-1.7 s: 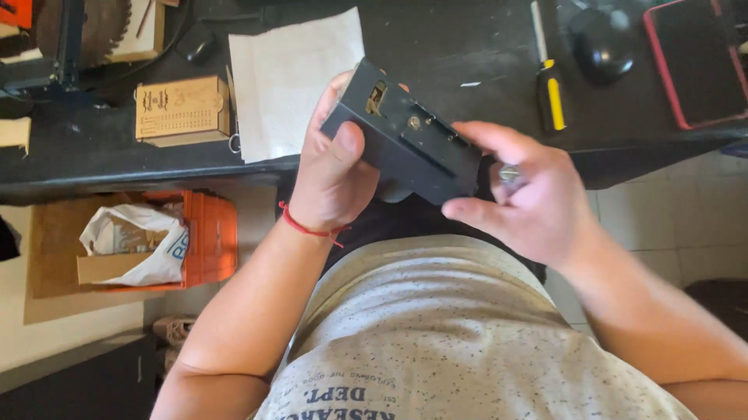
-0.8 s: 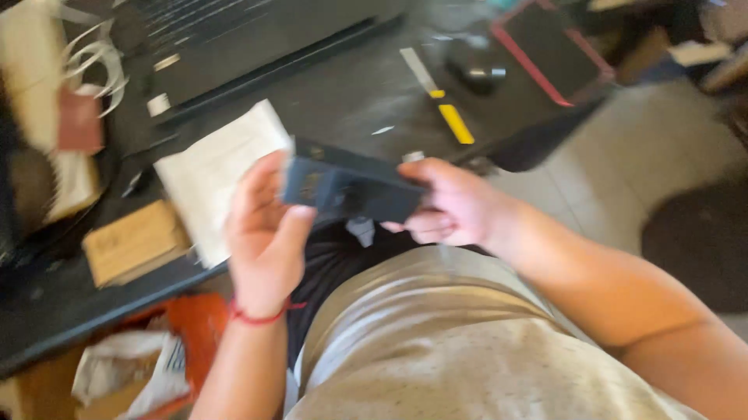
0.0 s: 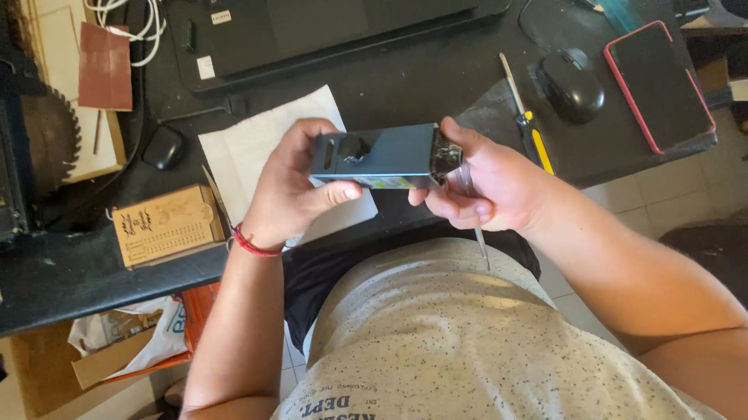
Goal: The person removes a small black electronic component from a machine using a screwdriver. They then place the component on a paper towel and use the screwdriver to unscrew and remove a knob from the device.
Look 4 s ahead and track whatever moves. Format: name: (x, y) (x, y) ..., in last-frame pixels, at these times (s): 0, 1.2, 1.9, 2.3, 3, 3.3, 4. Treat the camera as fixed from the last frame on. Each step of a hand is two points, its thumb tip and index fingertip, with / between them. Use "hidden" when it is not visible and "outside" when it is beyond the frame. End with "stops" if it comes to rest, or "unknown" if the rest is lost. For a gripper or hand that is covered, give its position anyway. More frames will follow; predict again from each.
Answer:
black rectangular laser module: (383, 157) (168, 188) (174, 242) (199, 230) (353, 157) (392, 156) (396, 157)
clear-handled screwdriver: (471, 210) (399, 134) (350, 130) (432, 139) (505, 121) (525, 135) (460, 138)
black knob screw: (355, 148) (173, 130) (139, 271) (162, 256) (332, 179) (383, 171) (383, 141)
white paper towel: (269, 157) (269, 157) (289, 171) (346, 168) (424, 157) stops
left hand: (357, 191)/(339, 142) (176, 160)/(142, 143) (184, 235)/(129, 218) (211, 224)/(156, 205) (329, 185)/(307, 146) (352, 182)/(352, 139) (381, 177)/(369, 156)
right hand: (447, 120)/(416, 204) (385, 155)/(384, 158) (343, 154)/(347, 166) (406, 137)/(412, 144) (476, 133)/(480, 119) (489, 146)/(491, 110) (441, 172)/(431, 125)

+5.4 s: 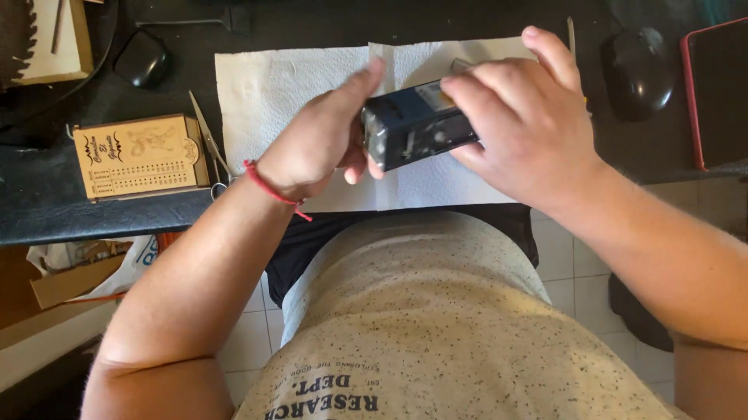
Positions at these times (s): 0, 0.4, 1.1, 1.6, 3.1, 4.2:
black rectangular laser module: (423, 123) (464, 80) (466, 84) (451, 94) (450, 89) (441, 88)
clear-handled screwdriver: hidden (566, 101) (568, 107) (554, 105) (555, 111) (552, 115)
black knob screw: hidden (420, 92) (419, 101) (407, 112) (403, 111) (393, 107)
left hand: (373, 63)/(396, 142) (415, 120)/(417, 70) (407, 123)/(403, 93) (394, 118)/(389, 101) (383, 123)/(399, 97) (390, 131)/(384, 102)
right hand: (441, 105)/(457, 88) (461, 140)/(441, 97) (457, 150)/(449, 107) (447, 153)/(441, 120) (450, 139)/(446, 112) (437, 143)/(433, 111)

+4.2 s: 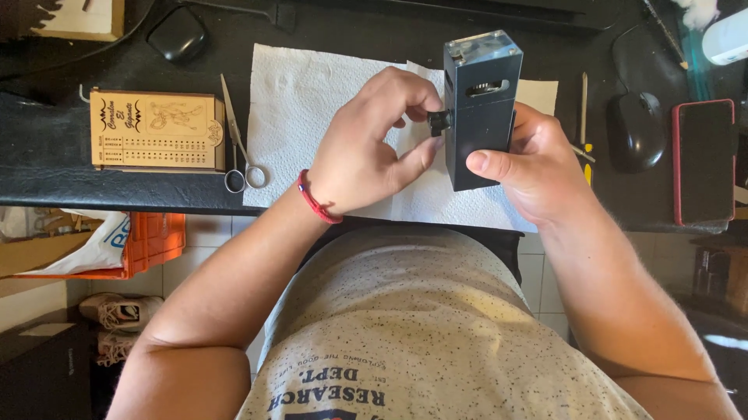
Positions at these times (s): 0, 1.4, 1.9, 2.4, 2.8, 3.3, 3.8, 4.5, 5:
black rectangular laser module: (480, 111) (499, 116) (568, 211) (563, 222) (539, 130) (535, 125) (519, 123) (538, 108) (505, 109)
clear-handled screwdriver: (580, 152) hidden (497, 118) (486, 121) hidden hidden hidden (483, 103) hidden
black knob screw: (438, 120) (446, 128) (482, 181) (478, 195) (462, 153) (466, 146) (455, 142) (343, 81) (301, 80)
left hand: (428, 143)/(432, 114) (447, 150)/(446, 120) (479, 196)/(482, 162) (478, 149)/(437, 207) (457, 173)/(469, 143) (448, 146)/(463, 117) (446, 130)/(417, 159) (332, 84)/(321, 94) (289, 93)/(283, 69)
right hand: (470, 161)/(466, 131) (480, 172)/(477, 126) (568, 181)/(550, 143) (551, 191)/(542, 156) (493, 190)/(508, 116) (496, 188)/(504, 123) (494, 183)/(495, 139) (512, 164)/(519, 119) (496, 144)/(489, 116)

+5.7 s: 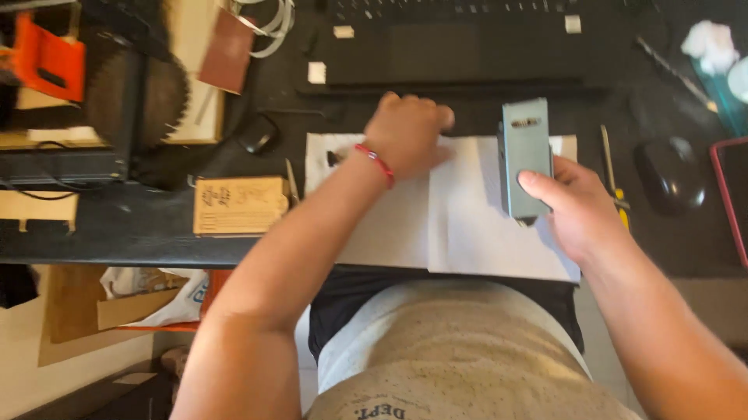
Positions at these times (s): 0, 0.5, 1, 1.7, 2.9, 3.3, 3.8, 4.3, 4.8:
black rectangular laser module: (526, 160) (516, 156) (523, 157) (511, 170) (508, 161) (497, 170) (491, 183) (480, 185) (492, 175)
clear-handled screwdriver: hidden (618, 200) (627, 198) (615, 191) (608, 196) (567, 178) (568, 195) (545, 191) (577, 205)
white paper towel: (500, 208) (504, 210) (509, 210) (493, 194) stops
left hand: (449, 153)/(441, 134) (482, 160)/(473, 143) (476, 153)/(476, 144) (449, 143)/(460, 129) (476, 219)/(486, 166) (483, 216)/(497, 154) (478, 225)/(480, 165) (455, 216)/(459, 162) (466, 211)/(472, 157)
right hand: (523, 179)/(514, 166) (509, 173)/(514, 169) (514, 179)/(515, 173) (519, 191)/(512, 172) (520, 179)/(527, 180) (502, 176)/(519, 157) (494, 188)/(505, 172) (483, 197)/(496, 184) (494, 184)/(505, 171)

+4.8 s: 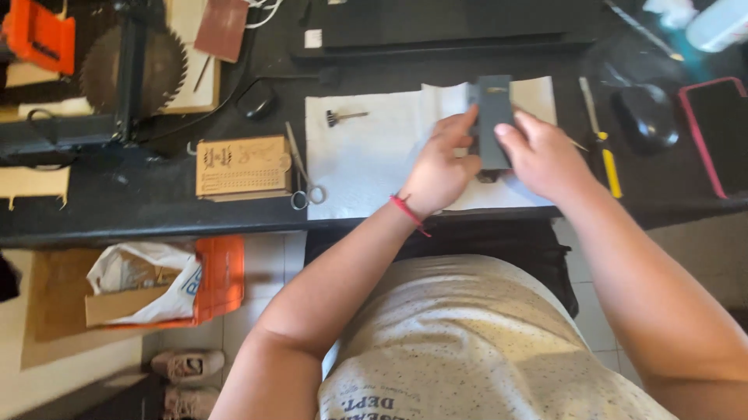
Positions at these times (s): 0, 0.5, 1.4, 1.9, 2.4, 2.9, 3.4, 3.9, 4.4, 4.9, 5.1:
clear-handled screwdriver: (573, 142) (563, 130) (547, 109) (543, 109) (544, 112) (545, 111) (544, 111) (541, 110) (543, 110) (545, 111) (548, 115)
white paper towel: (367, 154) (367, 154) (391, 108) (391, 89) stops
small black brush: (306, 77) (306, 77) (306, 77) (295, 70) (283, 62) (328, 23) (354, 19) stops
left hand: (469, 162)/(471, 111) (419, 118)/(441, 87) (366, 68)/(376, 81) (294, 79)/(293, 70) (268, 66)/(270, 72) (309, 32)/(317, 42) (319, 65)/(305, 80) (305, 70)/(303, 82) (399, 79)/(379, 100) (506, 122)/(515, 123) (503, 109)/(500, 123)
right hand: (496, 128)/(503, 120) (510, 125)/(507, 114) (512, 128)/(509, 112) (515, 129)/(507, 126) (515, 130)/(507, 124) (515, 129)/(508, 121) (511, 131)/(506, 116) (511, 131)/(507, 117) (520, 118)/(518, 100) (553, 132)/(552, 123) (560, 130)/(550, 128)

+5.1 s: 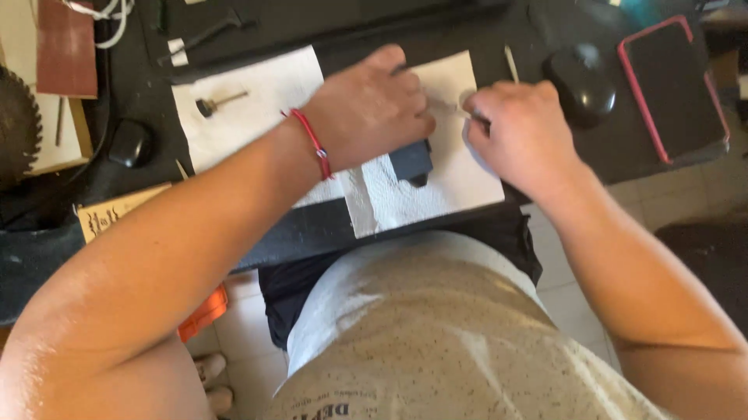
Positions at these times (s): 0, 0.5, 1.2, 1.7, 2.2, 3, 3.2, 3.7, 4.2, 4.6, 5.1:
black rectangular laser module: (404, 134) (394, 137) (401, 139) (400, 148) (391, 126) (385, 129) (377, 111) (405, 121) (398, 144) (407, 140) (425, 169)
clear-handled screwdriver: (462, 110) (457, 92) (436, 83) stops
left hand: (409, 114)/(408, 129) (361, 152)/(392, 101) (414, 175)/(402, 110) (400, 158)/(398, 112) (412, 170)/(404, 113) (401, 128)/(428, 139) (422, 136)/(444, 130) (439, 174)/(382, 86) (411, 161)/(377, 99) (406, 193)/(384, 102) (399, 211)/(368, 142)
right hand: (480, 120)/(470, 118) (479, 108)/(475, 106) (446, 149)/(449, 118) (431, 167)/(425, 115) (414, 164)/(414, 104) (424, 185)/(398, 116) (412, 179)/(402, 128) (409, 132)/(393, 87) (346, 181)/(337, 114) (382, 187)/(350, 145) (425, 176)/(413, 157)

